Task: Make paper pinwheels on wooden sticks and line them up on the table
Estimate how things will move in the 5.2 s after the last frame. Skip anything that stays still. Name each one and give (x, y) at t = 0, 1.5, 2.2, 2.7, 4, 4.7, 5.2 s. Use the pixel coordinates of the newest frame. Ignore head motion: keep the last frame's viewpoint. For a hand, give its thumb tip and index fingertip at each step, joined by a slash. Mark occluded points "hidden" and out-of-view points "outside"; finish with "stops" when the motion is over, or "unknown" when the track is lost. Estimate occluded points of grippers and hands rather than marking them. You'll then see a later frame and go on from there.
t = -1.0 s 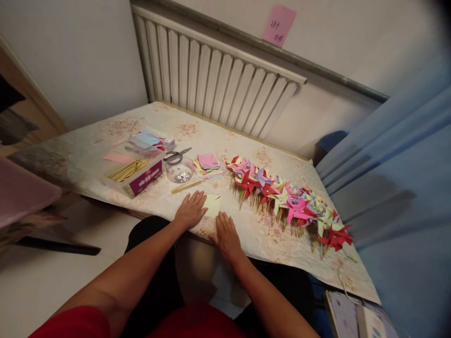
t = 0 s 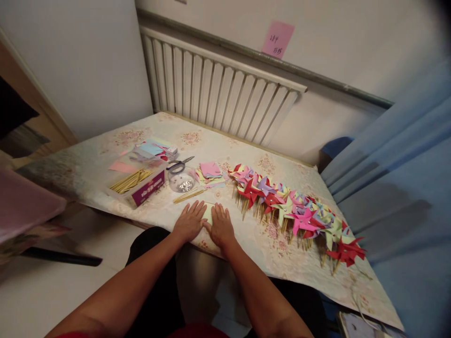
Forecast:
left hand: (205, 219)/(207, 207) (196, 203)/(198, 209) (208, 191)/(208, 198) (206, 192)/(207, 199) (198, 197)/(200, 202) (203, 188)/(202, 192) (204, 189)/(202, 193)
right hand: (204, 222)/(213, 207) (220, 253)/(229, 235) (229, 244)/(234, 229) (199, 170)/(198, 172) (200, 190)/(200, 191) (205, 198)/(204, 200) (204, 198)/(205, 201)

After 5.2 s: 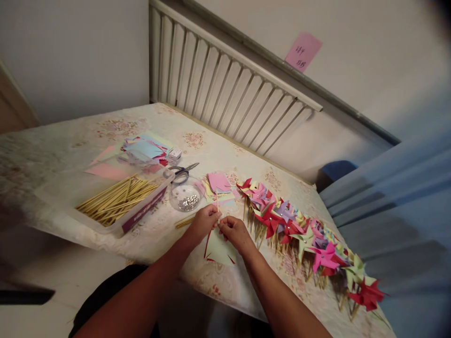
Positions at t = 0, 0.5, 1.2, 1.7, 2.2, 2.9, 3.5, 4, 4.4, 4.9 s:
left hand: (222, 213)/(217, 217) (218, 217)/(218, 222) (211, 221)/(215, 222) (213, 223)/(216, 227) (219, 243)/(220, 238) (219, 237)/(226, 234) (220, 235)/(226, 235) (219, 229)/(225, 226) stops
right hand: (220, 224)/(220, 228) (220, 209)/(218, 212) (206, 211)/(201, 210) (241, 249)/(233, 242) (216, 272)/(220, 248) (205, 273)/(213, 246) (203, 286)/(207, 256) (216, 259)/(216, 249) stops

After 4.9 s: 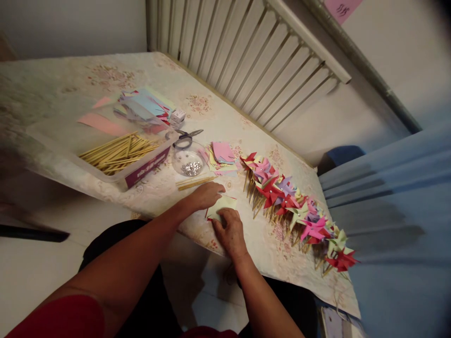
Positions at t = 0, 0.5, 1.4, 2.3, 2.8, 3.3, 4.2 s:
pale green pinwheel paper: (222, 207) (223, 204) (238, 203) (238, 193) (236, 191) (236, 193) (236, 184)
left hand: (219, 195)/(224, 193) (219, 191)/(224, 190) (223, 190)/(223, 192) (232, 191)/(238, 191) (233, 191)/(238, 184) (232, 193)/(238, 190) (232, 185)/(236, 177)
right hand: (215, 219)/(215, 214) (223, 216)/(217, 217) (237, 209)/(240, 216) (239, 210)/(231, 206) (250, 199)/(247, 198) (242, 201)/(242, 206) (236, 207)/(234, 198)

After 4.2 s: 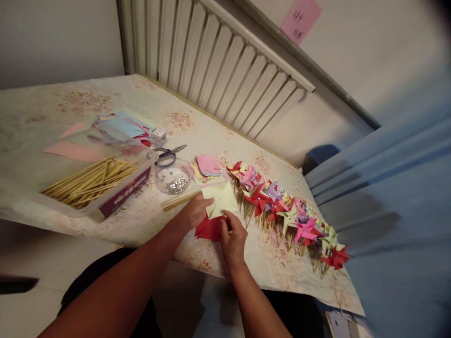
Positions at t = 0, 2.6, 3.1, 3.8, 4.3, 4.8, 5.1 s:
pale green pinwheel paper: (219, 200) (223, 204) (221, 202) (226, 212) (228, 198) (223, 201) (219, 200)
left hand: (218, 199)/(223, 190) (228, 206)/(224, 200) (224, 206)/(223, 199) (223, 217)/(228, 210) (222, 199)/(221, 199) (223, 203)/(219, 203) (220, 200)/(219, 200)

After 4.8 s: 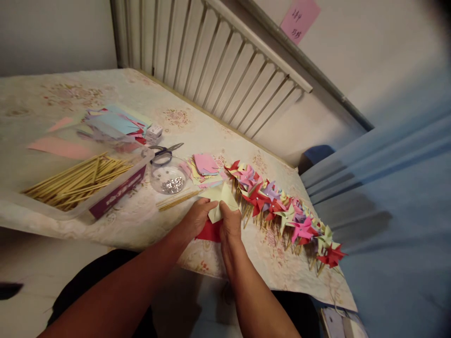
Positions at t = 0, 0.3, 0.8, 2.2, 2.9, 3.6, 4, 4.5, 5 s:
pale green pinwheel paper: (221, 201) (217, 200) (218, 201) (222, 202) (221, 202) (226, 211) (226, 213) (232, 199) (222, 200)
left hand: (222, 203)/(218, 204) (219, 200)/(217, 200) (218, 201)/(213, 201) (221, 204)/(217, 207) (222, 204)/(219, 205) (226, 214)/(226, 211) (224, 216)/(223, 215) (222, 196)/(225, 199) (223, 201)/(220, 202)
right hand: (221, 201)/(222, 196) (232, 207)/(230, 207) (221, 218)/(215, 211) (223, 203)/(223, 213) (232, 208)/(233, 213) (225, 212)/(224, 208) (224, 214)/(221, 207) (231, 200)/(233, 191) (221, 200)/(223, 193)

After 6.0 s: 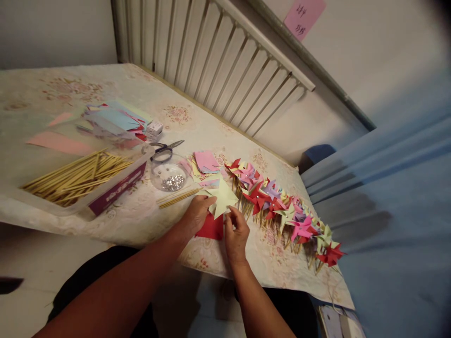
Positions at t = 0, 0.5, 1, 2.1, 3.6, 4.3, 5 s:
pale green pinwheel paper: (221, 198) (222, 197) (222, 197) (223, 198) (226, 210) (225, 197) (220, 199)
left hand: (220, 198)/(219, 201) (220, 199)/(217, 204) (221, 201)/(220, 203) (222, 202)/(219, 203) (224, 212)/(224, 206) (222, 196)/(223, 198) (221, 199)/(219, 201)
right hand: (229, 216)/(229, 207) (221, 206)/(220, 210) (222, 203)/(221, 210) (222, 202)/(220, 212) (224, 208)/(225, 206) (228, 196)/(229, 197) (227, 198)/(227, 201)

